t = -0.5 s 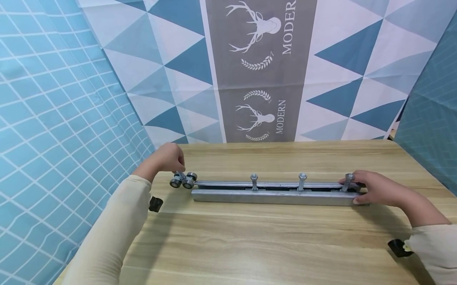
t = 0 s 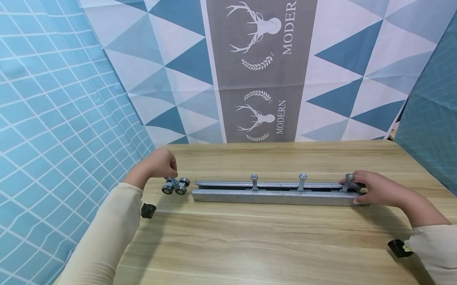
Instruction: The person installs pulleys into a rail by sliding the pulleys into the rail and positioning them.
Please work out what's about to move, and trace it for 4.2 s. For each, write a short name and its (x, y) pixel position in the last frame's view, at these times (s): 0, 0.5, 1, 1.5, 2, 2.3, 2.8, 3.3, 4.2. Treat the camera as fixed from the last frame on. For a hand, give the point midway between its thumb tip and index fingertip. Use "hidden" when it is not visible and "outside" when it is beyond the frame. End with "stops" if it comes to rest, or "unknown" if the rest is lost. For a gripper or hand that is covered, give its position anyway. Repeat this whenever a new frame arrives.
four-wheeled metal pulley: (176, 186) (180, 189) (184, 191) (189, 191) (196, 191) (197, 190) (201, 188) (207, 188) hidden
left hand: (168, 175) (172, 179) (179, 181) (184, 182) (192, 182) (193, 182) (195, 180) (201, 181) unknown

